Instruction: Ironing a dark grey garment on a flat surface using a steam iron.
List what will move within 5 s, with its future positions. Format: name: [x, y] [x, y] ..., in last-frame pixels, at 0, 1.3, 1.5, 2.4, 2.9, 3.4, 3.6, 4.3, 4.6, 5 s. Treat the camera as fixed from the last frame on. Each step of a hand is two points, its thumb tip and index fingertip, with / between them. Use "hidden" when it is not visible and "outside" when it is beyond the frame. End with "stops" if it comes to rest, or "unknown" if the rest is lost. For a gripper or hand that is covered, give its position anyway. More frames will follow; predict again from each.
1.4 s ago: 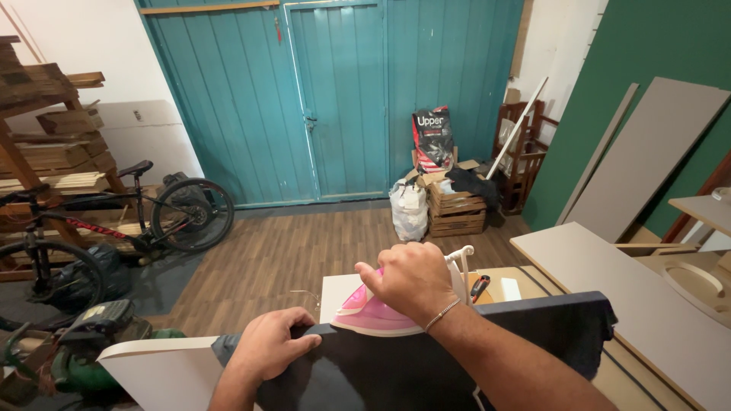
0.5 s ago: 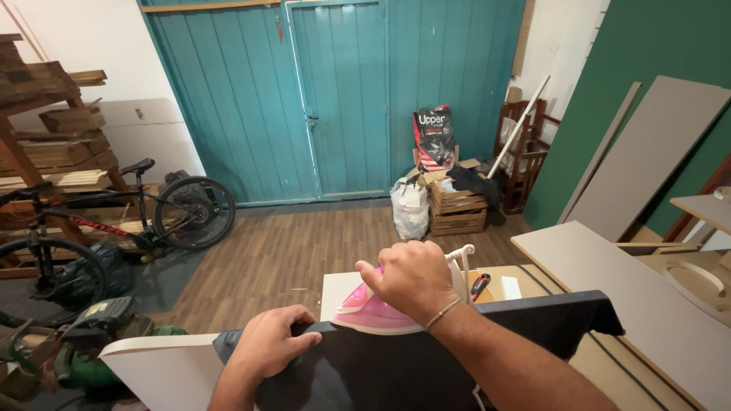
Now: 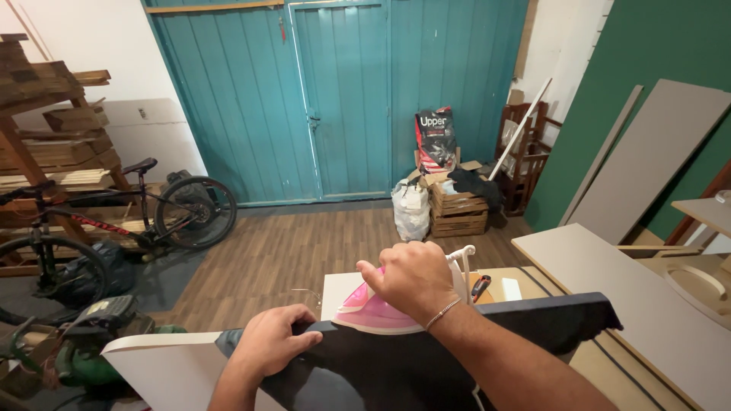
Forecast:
pink and white steam iron: [383, 309] [383, 310] [383, 309] [382, 310] [384, 309] [405, 310] [432, 309] [413, 311] [385, 313] [442, 310]
right hand: [362, 264]/[393, 274] [363, 263]/[393, 272] [362, 262]/[392, 272] [361, 264]/[391, 273] [360, 263]/[392, 273] [379, 263]/[410, 274] [407, 267]/[439, 271] [386, 269]/[419, 276] [360, 273]/[393, 277] [417, 268]/[449, 276]

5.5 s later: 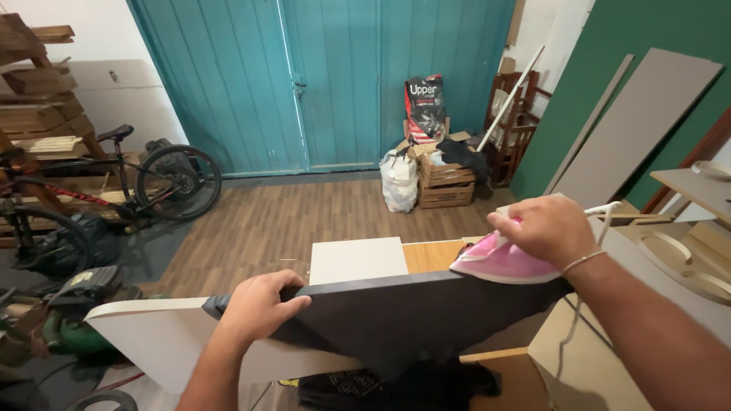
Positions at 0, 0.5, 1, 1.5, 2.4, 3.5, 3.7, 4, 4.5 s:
pink and white steam iron: [507, 260] [504, 262] [472, 264] [459, 265] [462, 269] [455, 269] [433, 269] [395, 274] [392, 275]
left hand: [305, 300]/[301, 293] [380, 303]/[368, 264] [388, 306]/[376, 270] [391, 296]/[378, 261] [328, 256]/[305, 264] [329, 260]/[308, 271] [328, 257]/[307, 267] [323, 256]/[301, 265] [327, 256]/[301, 262]
right hand: [495, 215]/[510, 243] [485, 219]/[514, 232] [454, 221]/[484, 232] [436, 223]/[466, 231] [438, 227]/[468, 236] [433, 229]/[460, 236] [410, 230]/[440, 236] [372, 235]/[404, 239] [369, 236]/[402, 241]

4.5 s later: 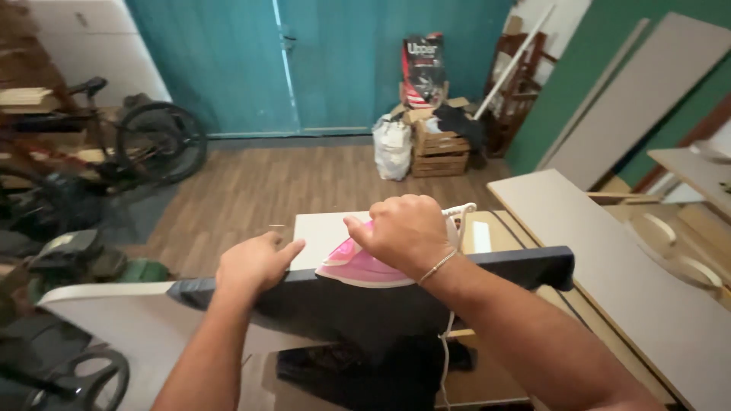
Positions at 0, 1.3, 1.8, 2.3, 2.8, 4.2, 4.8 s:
pink and white steam iron: [371, 264] [544, 239] [521, 253] [543, 251] [542, 248] [517, 248] [535, 251]
right hand: [347, 222]/[383, 227] [538, 191]/[561, 208] [507, 210]/[534, 221] [531, 209]/[557, 220] [530, 208]/[554, 217] [503, 209]/[532, 217] [527, 208]/[555, 227]

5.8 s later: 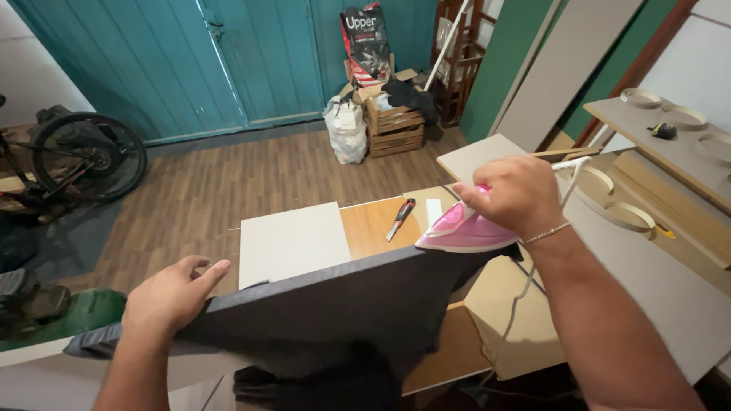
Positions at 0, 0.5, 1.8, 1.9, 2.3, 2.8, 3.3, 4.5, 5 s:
pink and white steam iron: [472, 229] [470, 229] [471, 230] [471, 229] [445, 238] [374, 256] [292, 277] [451, 232] [429, 237]
right hand: [456, 185]/[486, 191] [455, 186]/[487, 192] [458, 188]/[487, 194] [458, 187]/[487, 194] [426, 195]/[458, 202] [351, 213]/[388, 217] [254, 237]/[302, 234] [428, 190]/[461, 197] [416, 192]/[450, 208]

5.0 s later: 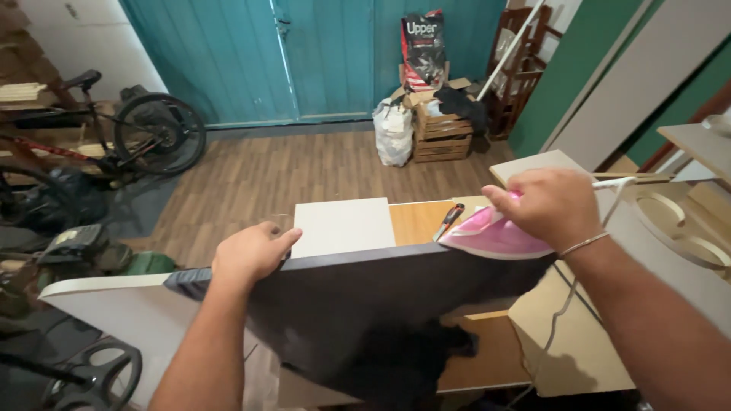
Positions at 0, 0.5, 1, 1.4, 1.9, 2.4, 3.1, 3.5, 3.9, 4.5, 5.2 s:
pink and white steam iron: [497, 234] [391, 248] [337, 251] [409, 246] [436, 243] [435, 242] [406, 246] [346, 251] [339, 252] [334, 254] [343, 251]
left hand: [298, 229]/[280, 246] [295, 225]/[276, 230] [288, 221]/[279, 227] [296, 227]/[276, 229] [347, 266]/[347, 252] [346, 265]/[347, 252] [278, 271]/[276, 255] [282, 284]/[259, 265] [287, 288]/[264, 264] [286, 289]/[261, 270] [286, 289]/[261, 270]
right hand: [490, 189]/[521, 208] [369, 207]/[406, 213] [308, 208]/[347, 211] [382, 206]/[417, 211] [414, 197]/[450, 209] [415, 195]/[450, 207] [385, 202]/[423, 212] [319, 207]/[361, 214] [312, 210]/[355, 215] [305, 212]/[349, 216] [320, 212]/[358, 215]

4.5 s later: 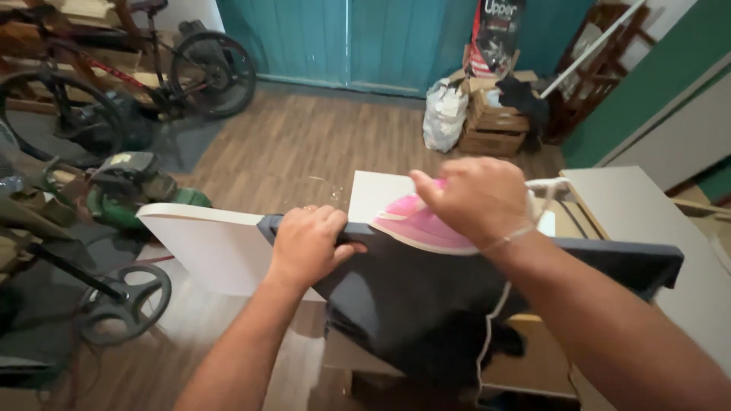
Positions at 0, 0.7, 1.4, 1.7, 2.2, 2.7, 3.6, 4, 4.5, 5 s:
pink and white steam iron: [431, 226] [441, 226] [463, 227] [441, 223] [476, 231] [553, 237] [537, 237] [625, 235] [586, 233] [501, 225]
left hand: [362, 252]/[340, 228] [362, 252]/[340, 228] [358, 254]/[339, 231] [357, 253]/[336, 231] [362, 258]/[329, 245] [366, 255]/[329, 245] [359, 249]/[325, 235] [359, 246]/[324, 236] [363, 247]/[331, 231] [364, 247]/[330, 235]
right hand: [412, 177]/[451, 191] [427, 180]/[461, 191] [444, 179]/[481, 196] [420, 170]/[456, 188] [466, 175]/[497, 204] [562, 187]/[591, 219] [534, 187]/[562, 219] [636, 185]/[656, 217] [596, 185]/[624, 211] [499, 177]/[529, 207]

